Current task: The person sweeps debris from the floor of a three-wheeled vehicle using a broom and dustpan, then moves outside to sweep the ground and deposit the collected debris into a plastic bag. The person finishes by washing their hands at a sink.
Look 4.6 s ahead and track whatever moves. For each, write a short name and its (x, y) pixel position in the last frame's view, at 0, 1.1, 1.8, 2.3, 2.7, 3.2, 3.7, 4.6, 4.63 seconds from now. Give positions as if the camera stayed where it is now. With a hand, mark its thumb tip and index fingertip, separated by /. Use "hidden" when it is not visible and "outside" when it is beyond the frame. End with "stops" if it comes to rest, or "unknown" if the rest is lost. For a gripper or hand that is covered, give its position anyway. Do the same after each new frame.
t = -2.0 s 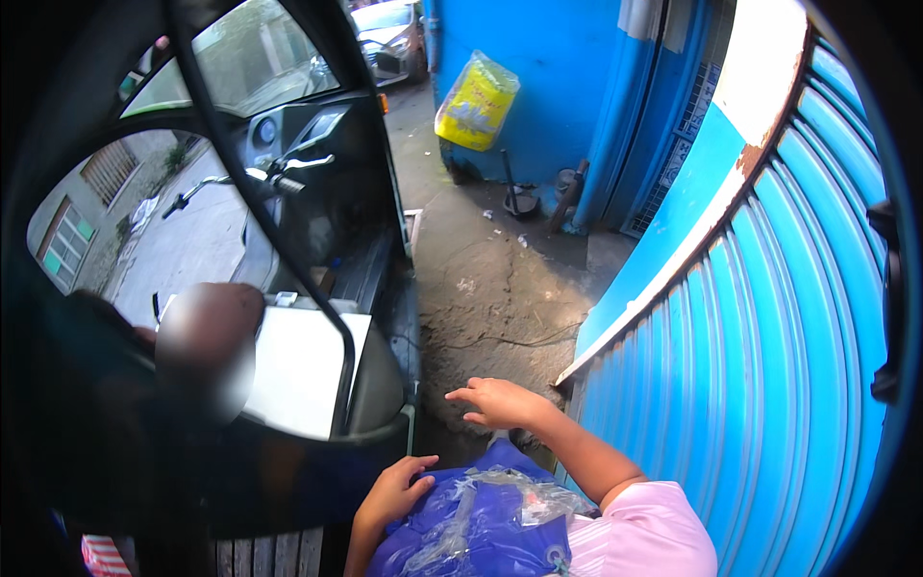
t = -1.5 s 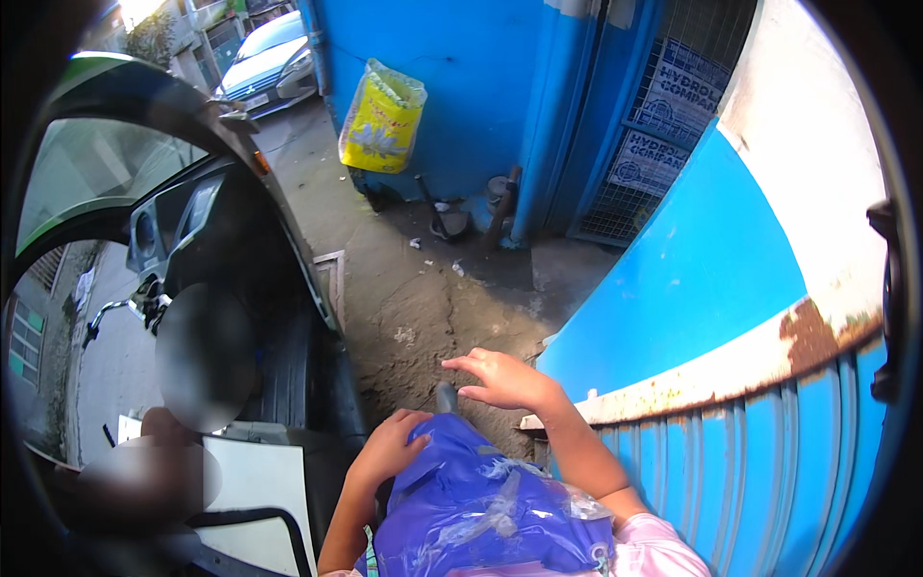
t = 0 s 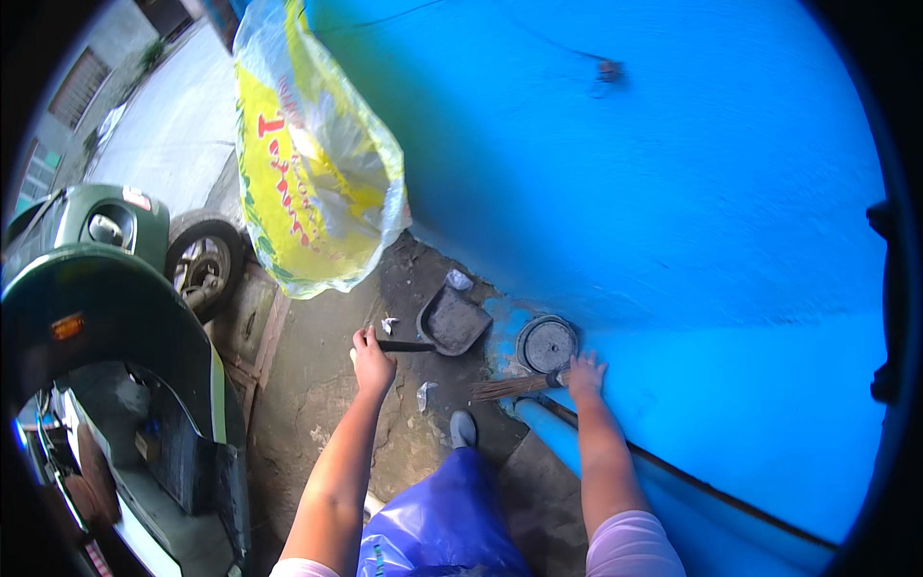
grey long-handled dustpan: (451, 322) outside outside outside outside outside outside outside outside
short brown stick broom: (519, 385) (295, 539) outside outside outside (149, 574) (145, 572) (109, 518) (106, 516)
left hand: (390, 359)/(370, 325) outside outside unknown
right hand: (574, 377)/(575, 357) (282, 567)/(271, 555) outside outside unknown

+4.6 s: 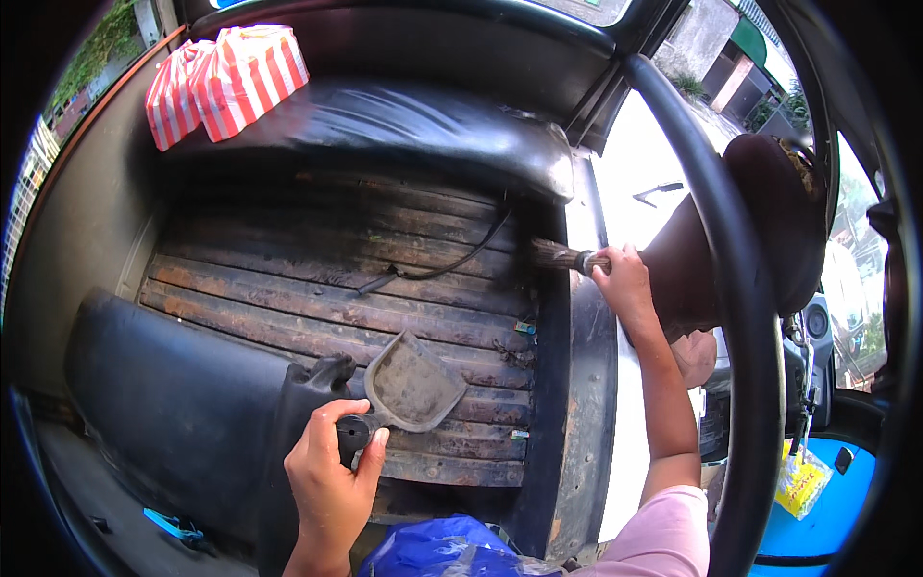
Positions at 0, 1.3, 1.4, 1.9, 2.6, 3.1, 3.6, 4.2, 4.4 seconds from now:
grey long-handled dustpan: (412, 384) (399, 371) (398, 371) (401, 370) (429, 373) (446, 392) (472, 422) (502, 446) (501, 447)
short brown stick broom: (568, 258) (538, 235) (530, 230) (477, 225) (556, 227) (580, 263) (571, 311) (564, 343) (572, 372)
left hand: (381, 438)/(355, 416) (403, 425)/(376, 404) (406, 428)/(380, 408) (407, 431)/(383, 410) (405, 432)/(379, 413) (403, 423)/(378, 410) (408, 413)/(390, 393) (507, 374)/(490, 339) (509, 369)/(486, 333)
right hand: (591, 275)/(598, 259) (566, 266)/(569, 253) (530, 265)/(537, 253) (491, 251)/(497, 240) (570, 252)/(575, 246) (615, 260)/(616, 249) (605, 316)/(603, 308) (574, 352)/(580, 349) (598, 370)/(603, 365)

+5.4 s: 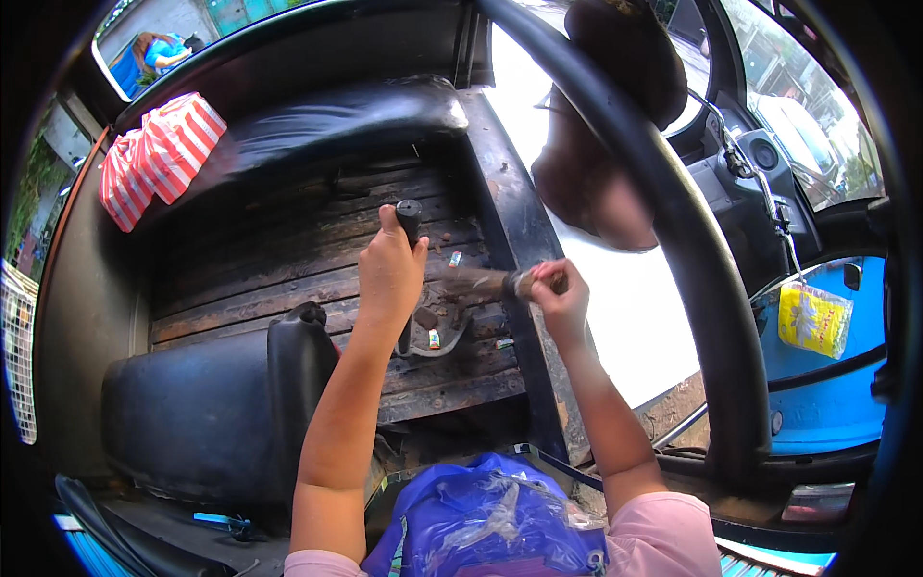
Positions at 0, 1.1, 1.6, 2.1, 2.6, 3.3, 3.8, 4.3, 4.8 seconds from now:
grey long-handled dustpan: (434, 322) (428, 331) (424, 320) (419, 316) (424, 319) (420, 316) (418, 316) (415, 309) (429, 310)
short brown stick broom: (498, 284) (503, 246) (504, 234) (491, 256) (470, 301) (505, 281) (512, 250) (496, 275) (477, 237)
left hand: (420, 238)/(392, 217) (396, 247)/(359, 228) (408, 239)/(370, 217) (406, 239)/(375, 223) (410, 237)/(381, 222) (412, 235)/(383, 220) (417, 237)/(386, 225) (414, 241)/(386, 226) (423, 253)/(393, 239)
right hand: (531, 289)/(537, 283) (515, 265)/(522, 261) (519, 255)/(525, 250) (531, 277)/(537, 275) (509, 323)/(518, 320) (513, 273)/(519, 265) (514, 224)/(524, 212) (503, 280)/(508, 268) (490, 232)/(499, 220)

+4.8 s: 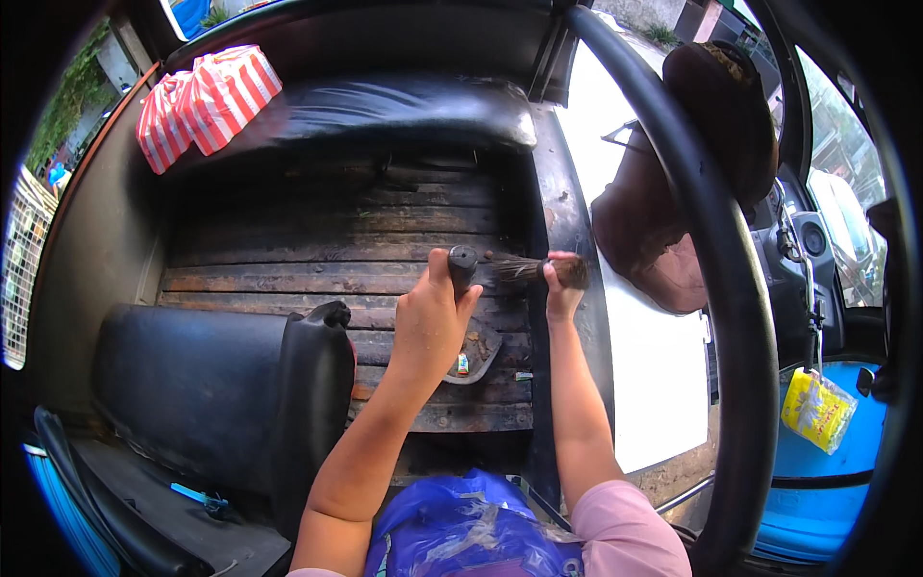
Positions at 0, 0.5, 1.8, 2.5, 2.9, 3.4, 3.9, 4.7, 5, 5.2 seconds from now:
grey long-handled dustpan: (470, 352) (461, 353) (432, 383) (425, 394) (429, 404) (439, 409) (452, 413) (473, 451) (473, 477) (472, 510)
short brown stick broom: (528, 271) (550, 241) (521, 271) (466, 301) (517, 318) (442, 314) (550, 337) (545, 373) (550, 414) (533, 438)
left hand: (477, 287)/(448, 266) (442, 290)/(406, 271) (390, 348)/(349, 342) (386, 358)/(343, 350) (391, 363)/(349, 352) (402, 363)/(358, 354) (436, 365)/(399, 353) (455, 398)/(420, 383) (460, 435)/(425, 419) (469, 465)/(440, 448)
right hand: (543, 269)/(555, 258) (557, 253)/(572, 242) (525, 291)/(541, 274) (470, 312)/(481, 295) (522, 335)/(536, 319) (452, 324)/(464, 304) (570, 326)/(580, 309) (538, 378)/(550, 363) (537, 426)/(549, 412) (525, 435)/(538, 423)

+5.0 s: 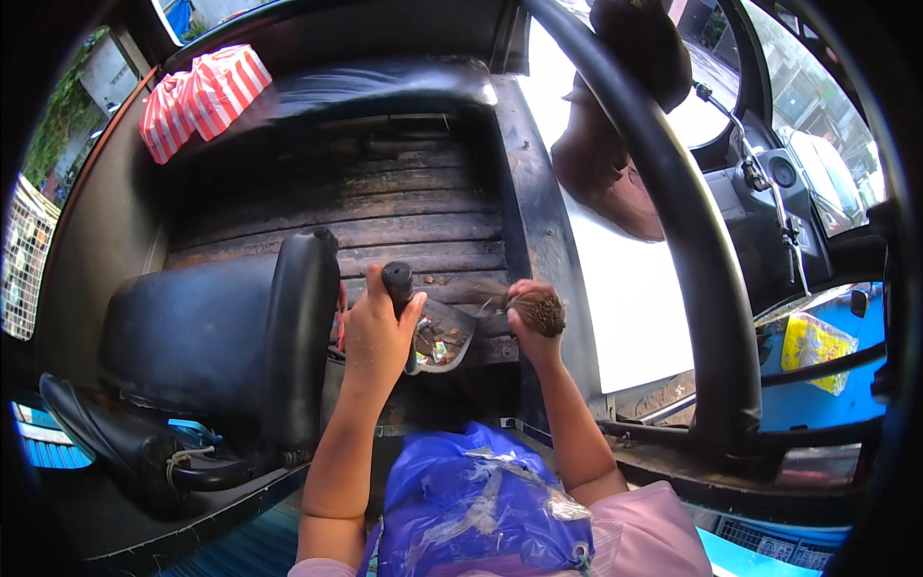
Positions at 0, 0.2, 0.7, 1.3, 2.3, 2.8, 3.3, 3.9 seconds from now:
grey long-handled dustpan: (438, 338) (441, 375) (444, 397) (435, 406) (425, 398) (432, 389) stops
short brown stick broom: (516, 303) (505, 331) (503, 349) (475, 376) (490, 287) (464, 280) (483, 284) (453, 307)
left hand: (423, 294)/(391, 276) (433, 324)/(405, 302) (456, 327)/(427, 306) (427, 347)/(396, 332) (414, 380)/(377, 376) (415, 365)/(375, 358) (416, 361)/(376, 353) (400, 386)/(367, 383)
right hand: (506, 317)/(514, 299) (497, 329)/(506, 312) (497, 343)/(504, 327) (484, 392)/(492, 375) (494, 294)/(509, 274) (477, 285)/(490, 263) (486, 288)/(496, 271) (460, 313)/(468, 294)

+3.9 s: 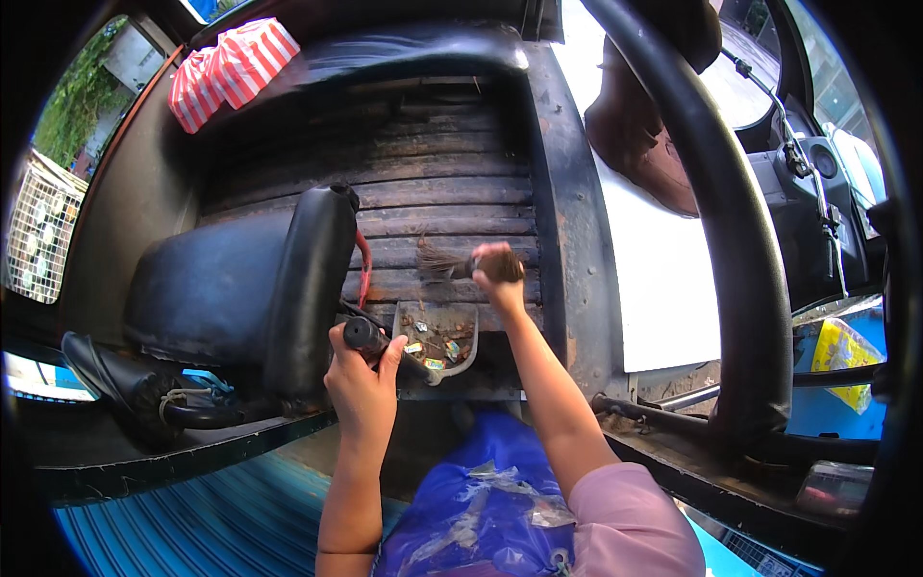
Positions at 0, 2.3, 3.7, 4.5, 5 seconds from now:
grey long-handled dustpan: (434, 340) (418, 400) (419, 390) (433, 387) (450, 387)
short brown stick broom: (469, 264) (480, 362) (438, 274) (535, 296) (526, 292)
left hand: (398, 338)/(363, 332) (413, 450)/(385, 440) (425, 440)/(396, 433) (446, 438)/(416, 427) (463, 425)/(435, 415)
right hand: (476, 271)/(485, 251) (480, 385)/(486, 369) (448, 283)/(460, 259) (548, 294)/(559, 274) (537, 303)/(553, 286)

